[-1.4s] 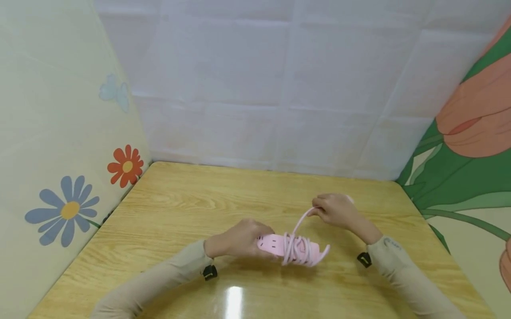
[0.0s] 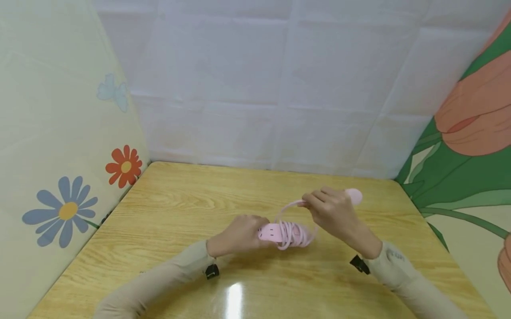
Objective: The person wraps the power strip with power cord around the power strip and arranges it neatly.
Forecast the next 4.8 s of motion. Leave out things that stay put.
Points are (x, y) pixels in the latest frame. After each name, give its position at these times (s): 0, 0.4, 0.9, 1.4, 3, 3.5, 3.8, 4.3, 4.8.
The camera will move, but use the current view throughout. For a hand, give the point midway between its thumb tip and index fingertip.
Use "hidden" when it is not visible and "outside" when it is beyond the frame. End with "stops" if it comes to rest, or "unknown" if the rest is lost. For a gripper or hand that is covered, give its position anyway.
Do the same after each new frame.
pink power strip with cord: (284, 234) (282, 221) (277, 213) (271, 203) (277, 202) (282, 211) (283, 215) (287, 233) (289, 237)
left hand: (274, 241) (271, 233) (268, 225) (264, 215) (271, 215) (274, 224) (275, 227) (276, 238) (278, 240)
right hand: (304, 203) (303, 209) (298, 212) (295, 212) (298, 234) (300, 233) (300, 229) (302, 221) (301, 221)

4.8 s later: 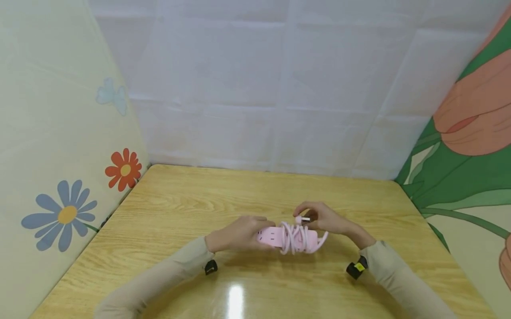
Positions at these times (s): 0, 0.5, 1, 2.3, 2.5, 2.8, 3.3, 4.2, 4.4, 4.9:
pink power strip with cord: (288, 238) (286, 235) (286, 234) (277, 226) (278, 222) (274, 215) (278, 211) (276, 215) (278, 213) (281, 222)
left hand: (278, 242) (278, 238) (273, 235) (272, 225) (271, 218) (271, 213) (268, 218) (269, 211) (270, 205) (273, 223)
right hand: (301, 223) (301, 220) (299, 215) (307, 217) (307, 214) (303, 213) (298, 213) (298, 209) (300, 210) (306, 219)

